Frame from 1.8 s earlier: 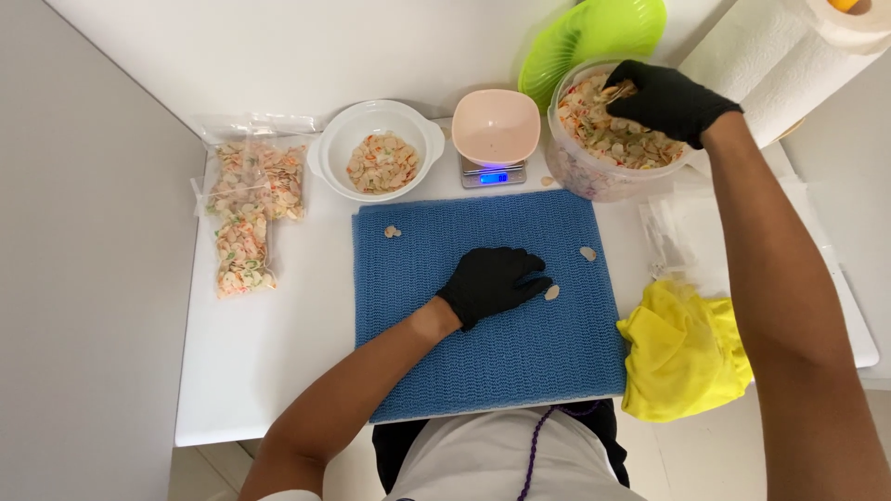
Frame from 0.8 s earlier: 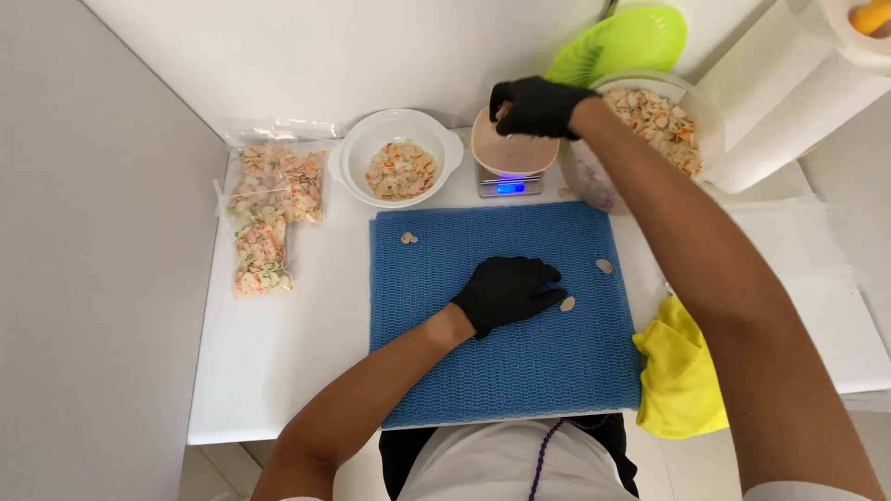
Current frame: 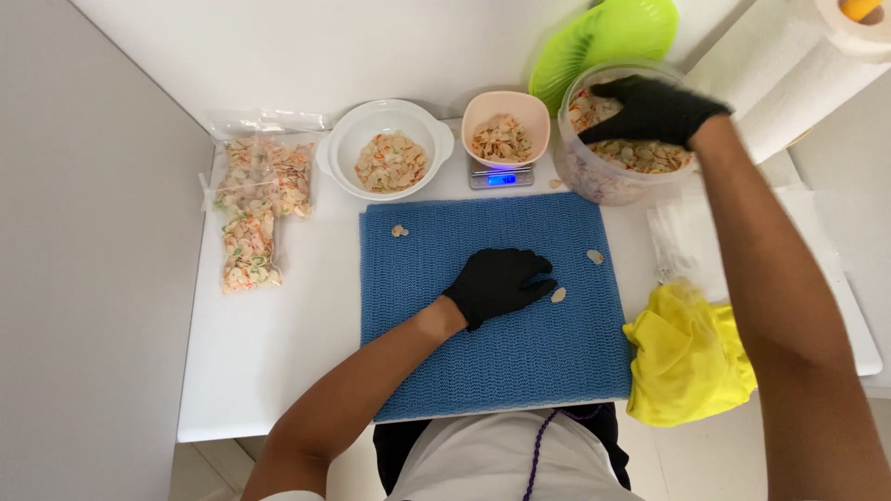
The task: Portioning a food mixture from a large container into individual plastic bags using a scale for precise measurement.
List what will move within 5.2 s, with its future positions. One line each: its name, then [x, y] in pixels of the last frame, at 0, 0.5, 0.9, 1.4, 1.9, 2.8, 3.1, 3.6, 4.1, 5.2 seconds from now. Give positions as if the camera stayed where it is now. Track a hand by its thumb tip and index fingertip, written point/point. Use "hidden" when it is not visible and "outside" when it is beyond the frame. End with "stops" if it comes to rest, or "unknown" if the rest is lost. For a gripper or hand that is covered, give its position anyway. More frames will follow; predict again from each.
handful of dried food chips: hidden hidden hidden hidden hidden [636, 111] [649, 102] [568, 63] hidden hidden
right hand: [582, 135]/[591, 86] [579, 155]/[583, 117] [581, 152]/[586, 117] [606, 164]/[608, 125] [596, 162]/[605, 124] [627, 129]/[623, 109] [637, 114]/[636, 97] [560, 80]/[553, 68] [502, 124]/[491, 107] [586, 146]/[592, 110]

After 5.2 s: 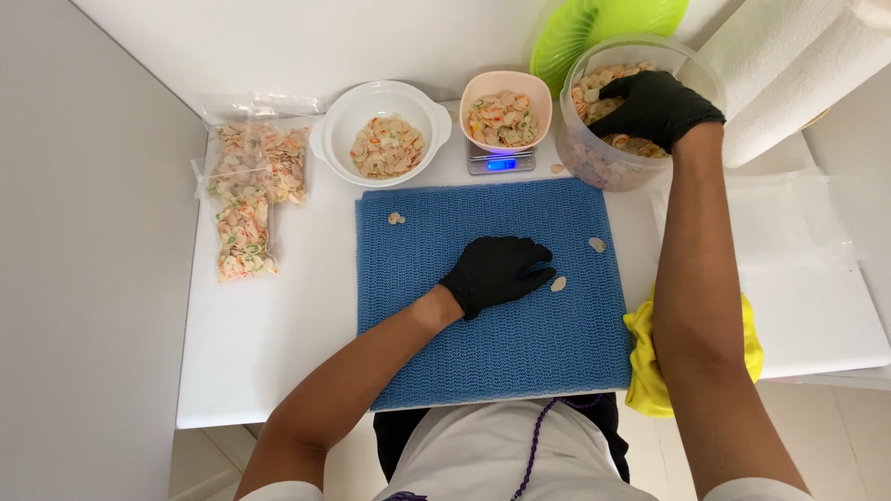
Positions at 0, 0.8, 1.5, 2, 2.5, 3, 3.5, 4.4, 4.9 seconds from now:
right hand: [591, 130]/[599, 91] [622, 76]/[652, 88] [522, 74]/[518, 74] [606, 43]/[602, 30] [597, 133]/[611, 96] [622, 108]/[625, 88] [625, 91]/[630, 85] [535, 71]/[530, 49] [606, 51]/[596, 28]

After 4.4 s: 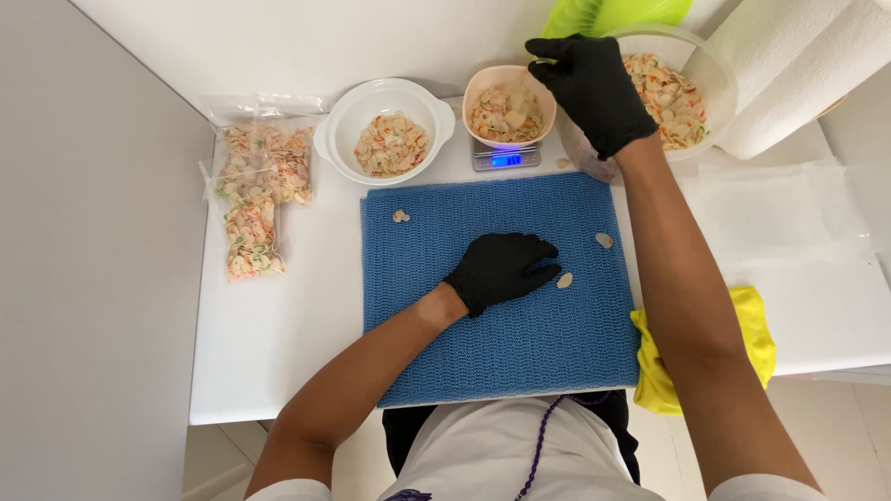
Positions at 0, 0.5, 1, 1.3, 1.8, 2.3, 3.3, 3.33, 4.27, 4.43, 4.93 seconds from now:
left hand: [557, 271]/[556, 254] [556, 271]/[556, 256] [531, 237]/[524, 209] [398, 151]/[398, 123] [395, 152]/[402, 131] [397, 103]/[382, 70] [398, 117]/[373, 75] [399, 117]/[373, 75] [399, 120]/[374, 78] [396, 119]/[373, 78] [399, 125]/[372, 82]
right hand: [538, 62]/[533, 40] [611, 40]/[600, 17] [638, 34]/[657, 65] [638, 29]/[665, 49] [616, 59]/[634, 51] [606, 115]/[616, 93] [594, 33]/[599, 13] [580, 34]/[583, 13] [620, 91]/[620, 81] [629, 69]/[633, 59] [510, 98]/[508, 82]

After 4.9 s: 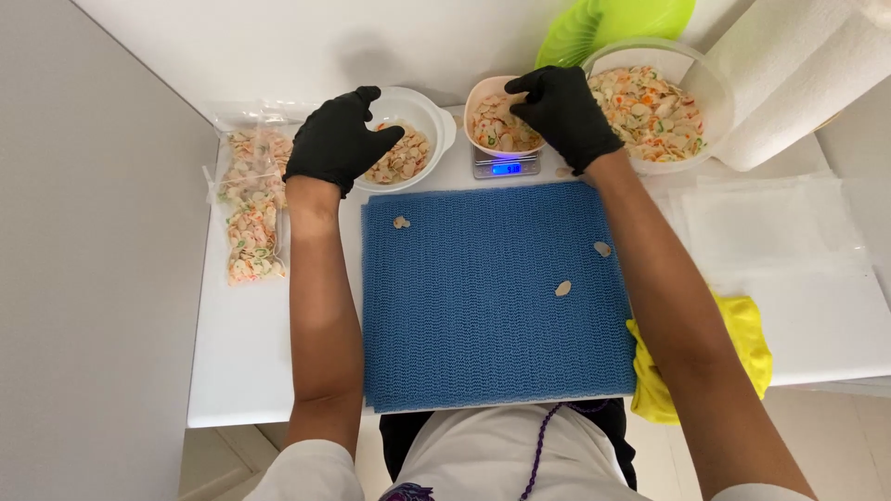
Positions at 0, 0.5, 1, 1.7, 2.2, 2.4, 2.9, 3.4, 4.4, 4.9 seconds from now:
left hand: [400, 133]/[374, 90] [389, 133]/[390, 113] [395, 162]/[403, 140] [404, 98]/[412, 92] [511, 102]/[515, 77] [515, 84]/[507, 80] [548, 257]/[508, 262] [503, 150]/[501, 141] [508, 91]/[518, 86] [609, 58]/[622, 47]
right hand: [510, 107]/[507, 91] [657, 4]/[682, 9] [650, 33]/[684, 52] [628, 39]/[654, 80] [624, 46]/[625, 43] [639, 27]/[670, 44] outside/[684, 58] [593, 39]/[597, 49] [615, 36]/[631, 66] [648, 16]/[661, 45]

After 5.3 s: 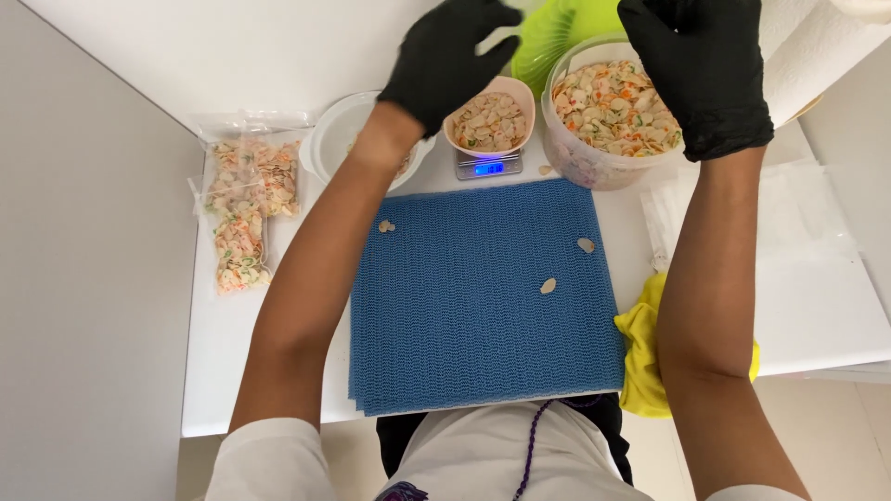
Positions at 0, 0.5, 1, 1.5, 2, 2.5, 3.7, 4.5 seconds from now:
pink bowl: [489, 116] [489, 116] [489, 116] [489, 116] [489, 116] [489, 116] [488, 114] [472, 206]
clear zip plastic bag: hidden hidden hidden [745, 216] [530, 225] [438, 254] [388, 256] [393, 258]
left hand: [514, 35]/[518, 16] [430, 232]/[428, 221] [496, 289]/[493, 257] [492, 280]/[491, 254] [426, 248]/[470, 233] [421, 217]/[419, 225] [379, 208]/[393, 214] [385, 210]/[382, 216]

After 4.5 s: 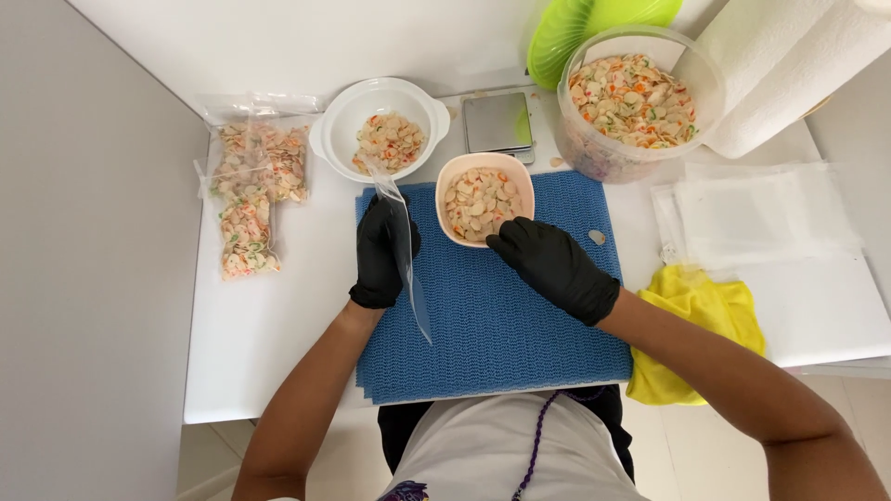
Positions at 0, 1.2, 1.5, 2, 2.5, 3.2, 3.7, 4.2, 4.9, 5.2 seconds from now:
clear zip plastic bag: [402, 250] [480, 129] [469, 143] [483, 227] [538, 186] [520, 121] [534, 129] [530, 182] [525, 190] [523, 191]
left hand: [396, 201]/[393, 207] [470, 119]/[486, 96] [461, 85]/[450, 33] [486, 133]/[490, 147] [508, 127]/[493, 133] [459, 112]/[438, 124] [500, 145]/[496, 143] [443, 179]/[438, 161] [479, 236]/[469, 213] [467, 219]/[467, 213]
right hand: [502, 247]/[500, 238] [507, 76]/[515, 34] [497, 85]/[505, 68] [497, 152]/[496, 140] [511, 113]/[501, 85] [529, 160]/[515, 92] [487, 155]/[468, 57] [506, 218]/[507, 136] [496, 224]/[503, 146] [494, 222]/[505, 151]

